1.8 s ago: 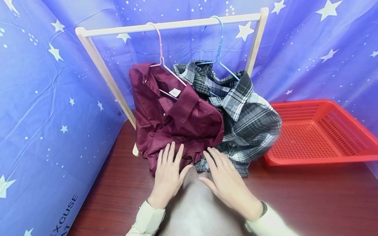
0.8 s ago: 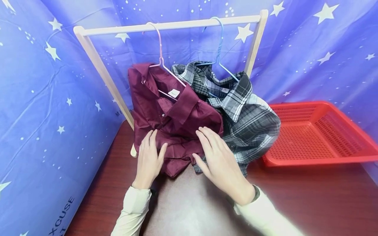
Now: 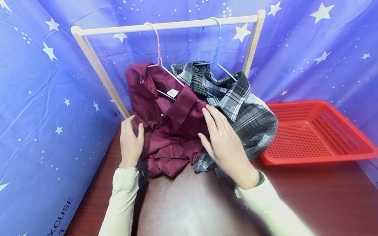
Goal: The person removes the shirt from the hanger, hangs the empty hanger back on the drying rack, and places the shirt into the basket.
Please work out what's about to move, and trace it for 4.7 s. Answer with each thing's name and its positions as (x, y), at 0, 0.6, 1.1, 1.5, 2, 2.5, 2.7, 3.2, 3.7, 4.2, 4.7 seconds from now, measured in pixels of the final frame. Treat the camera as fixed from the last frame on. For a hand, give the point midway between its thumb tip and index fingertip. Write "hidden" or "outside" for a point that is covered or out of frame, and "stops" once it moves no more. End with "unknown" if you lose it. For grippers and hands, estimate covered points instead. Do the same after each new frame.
pink wire hanger: (161, 75) (161, 75) (161, 75) (161, 75) (161, 75) (161, 75) (160, 75) (161, 74) (159, 70) (159, 72) (166, 81)
left hand: (142, 120) (127, 115) (126, 108) stops
right hand: (206, 121) (208, 116) (207, 115) (207, 113) (205, 108) (199, 103) (197, 101) (199, 101) (201, 98) (203, 102) (211, 111)

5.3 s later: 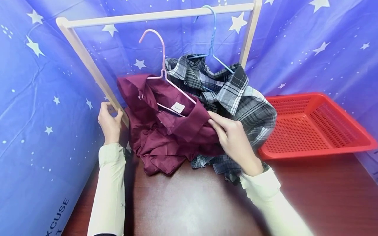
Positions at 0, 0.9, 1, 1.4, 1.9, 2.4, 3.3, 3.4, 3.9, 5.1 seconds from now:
burgundy shirt: (170, 127) (174, 137) (174, 138) (175, 141) (177, 144) (177, 146) (177, 147) (177, 147) stops
pink wire hanger: (164, 88) (175, 108) (176, 110) (180, 119) (183, 130) (185, 133) (184, 135) (184, 136) (184, 137) (183, 141)
left hand: (120, 107) (121, 107) (120, 107) (120, 106) (120, 106) (118, 105) (146, 125) (151, 131) (158, 137) (168, 142)
right hand: (213, 118) (225, 133) (226, 134) (229, 140) (233, 148) (234, 150) (234, 150) (234, 151) (234, 152) (233, 154)

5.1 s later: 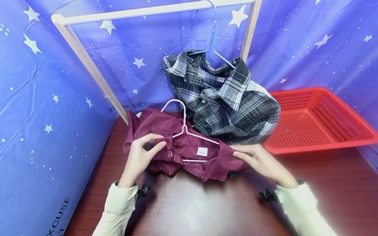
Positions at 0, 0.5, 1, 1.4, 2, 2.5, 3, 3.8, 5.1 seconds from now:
pink wire hanger: (185, 140) (183, 140) (182, 138) (181, 138) (181, 139) (182, 141) (180, 141) (176, 140) (172, 139)
left hand: (169, 141) (178, 138) (181, 135) (179, 135) (179, 136) (179, 137) (177, 137) (174, 136) (169, 135)
right hand: (236, 152) (234, 151) (233, 150) (233, 150) (228, 145) (219, 150) (225, 150) (232, 149) (241, 141)

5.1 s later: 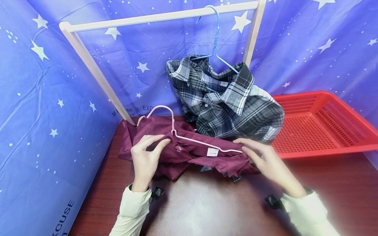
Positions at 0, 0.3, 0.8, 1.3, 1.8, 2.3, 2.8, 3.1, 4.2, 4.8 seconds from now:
pink wire hanger: (175, 142) (174, 143) (172, 142) (171, 142) (169, 140) (167, 139) (166, 137) (167, 138) (171, 141) (172, 141)
left hand: (172, 138) (173, 138) (172, 138) (170, 137) (167, 137) (166, 136) (166, 134) (166, 134) (170, 136) (170, 137)
right hand: (245, 145) (245, 143) (246, 147) (248, 146) (246, 146) (244, 144) (231, 149) (236, 146) (234, 145) (233, 148)

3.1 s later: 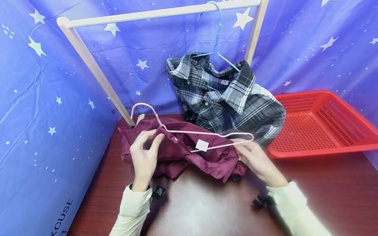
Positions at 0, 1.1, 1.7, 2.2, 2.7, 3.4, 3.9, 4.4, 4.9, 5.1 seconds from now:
burgundy shirt: (181, 148) (181, 153) (181, 155) (179, 155) stops
pink wire hanger: (167, 137) (171, 140) (172, 140) (176, 137) (183, 134) (195, 130) (202, 125) (208, 117) stops
left hand: (166, 133) (170, 135) (170, 136) (163, 138) (160, 141) (155, 143) (152, 141) (155, 142) (143, 128) (129, 116)
right hand: (236, 145) (235, 144) (233, 147) (238, 145) (246, 143) (262, 140) (271, 138) (276, 136) stops

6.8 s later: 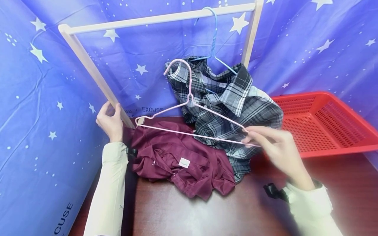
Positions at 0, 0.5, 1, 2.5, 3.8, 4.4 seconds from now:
pink wire hanger: (190, 111) (184, 93) (174, 77) (159, 60) (155, 73) (152, 73)
right hand: (253, 133) (247, 123) (237, 107) (212, 84) (202, 99) (198, 118)

